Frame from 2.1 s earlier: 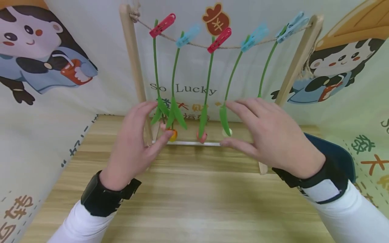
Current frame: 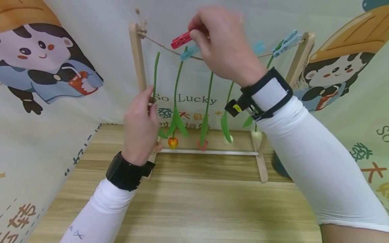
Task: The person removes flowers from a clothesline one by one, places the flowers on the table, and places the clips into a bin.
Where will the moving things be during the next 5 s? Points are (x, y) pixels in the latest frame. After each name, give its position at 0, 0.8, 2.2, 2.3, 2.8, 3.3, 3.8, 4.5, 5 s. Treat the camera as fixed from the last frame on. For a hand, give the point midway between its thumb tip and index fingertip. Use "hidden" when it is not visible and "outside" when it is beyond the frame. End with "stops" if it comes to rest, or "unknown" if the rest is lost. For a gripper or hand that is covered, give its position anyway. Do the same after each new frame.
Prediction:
pale pink tulip: (154, 95) hidden (154, 187) (154, 187) (156, 185) (167, 186) stops
red clothespin: (183, 40) (248, 107) (298, 161) (297, 161) (295, 163) stops
left hand: (154, 98) (158, 135) (184, 178) (184, 178) (184, 178) (182, 169) (170, 128) (173, 90) (173, 90)
right hand: (187, 39) (247, 110) (288, 159) (288, 160) (288, 162) (286, 142) (266, 107) (205, 51) (192, 51)

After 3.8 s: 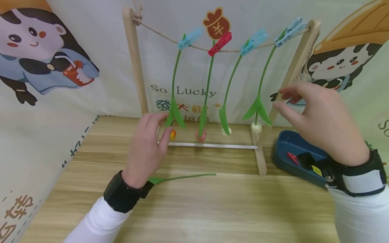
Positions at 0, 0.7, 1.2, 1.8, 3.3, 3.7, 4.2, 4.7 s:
orange tulip: (173, 93) (173, 93) (173, 89) (173, 90) (176, 118) (169, 148) (153, 181) (155, 183)
turquoise clothespin: (190, 39) (190, 39) (189, 41) (190, 44) (241, 100) (273, 121) (304, 136) (312, 154)
left hand: (168, 122) (171, 82) (171, 82) (171, 85) (168, 122) (173, 143) (183, 164) (188, 173)
right hand: (267, 101) (204, 40) (191, 40) (193, 44) (240, 105) (269, 124) (297, 136) (302, 154)

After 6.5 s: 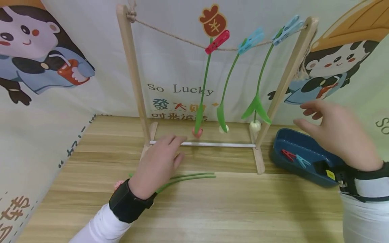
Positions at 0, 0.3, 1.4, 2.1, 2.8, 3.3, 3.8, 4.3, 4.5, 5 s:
deep pink tulip: (202, 97) (202, 97) (202, 97) (207, 96) (205, 96) (202, 99) (194, 110) (186, 130) (182, 144) (169, 175)
red clothespin: (218, 42) (218, 42) (217, 43) (216, 46) (217, 46) (228, 40) (243, 56) (262, 101) (272, 113) (293, 132)
left hand: (181, 145) (183, 122) (199, 87) (201, 91) (203, 93) (198, 98) (192, 108) (186, 129) (185, 138) (185, 163)
right hand: (285, 115) (270, 92) (218, 40) (219, 43) (219, 41) (229, 36) (240, 58) (258, 103) (267, 114) (285, 132)

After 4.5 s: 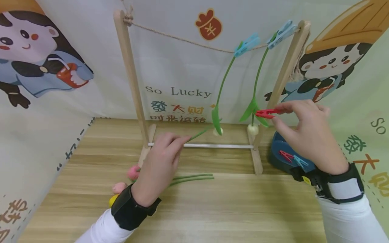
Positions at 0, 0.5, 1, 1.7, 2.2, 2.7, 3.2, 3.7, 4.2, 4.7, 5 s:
deep pink tulip: (179, 145) (167, 176) (164, 189) (160, 195) (159, 194) (168, 194) stops
red clothespin: (267, 113) (289, 133) (294, 153) (286, 155) stops
turquoise clothespin: (247, 46) (247, 46) (247, 46) (247, 46) (247, 46) (247, 46) (247, 46) (247, 46) (248, 47) (252, 44) (261, 39)
left hand: (183, 140) (183, 164) (186, 181) (183, 183) (183, 181) (192, 149) (203, 103) (214, 85) (218, 90) (216, 92) (212, 97)
right hand: (263, 115) (282, 132) (286, 151) (278, 158) (280, 149) (282, 117) (271, 66) (247, 39) (248, 46) (253, 41) (262, 38)

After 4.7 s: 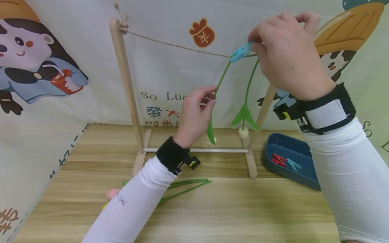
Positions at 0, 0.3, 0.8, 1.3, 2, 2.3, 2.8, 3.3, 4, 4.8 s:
white tulip: (213, 100) (208, 105) (194, 118) (183, 141) (163, 167) (154, 173) (150, 180) (150, 183) (133, 183) (133, 183)
turquoise clothespin: (242, 52) (249, 49) (254, 66) (269, 108) (293, 144) (300, 157) (305, 166) (303, 166) stops
left hand: (210, 97) (206, 101) (195, 114) (189, 136) (175, 163) (167, 167) (167, 174) (169, 177) (179, 161) (220, 104)
right hand: (245, 48) (252, 46) (255, 71) (265, 112) (286, 143) (292, 155) (300, 164) (298, 167) (301, 146) (299, 48)

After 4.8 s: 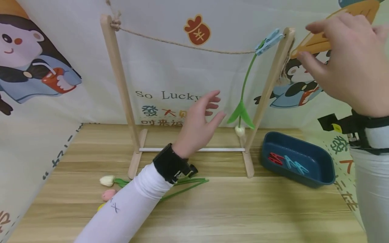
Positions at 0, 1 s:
left hand: (216, 103) (238, 89)
right hand: (295, 46) (267, 42)

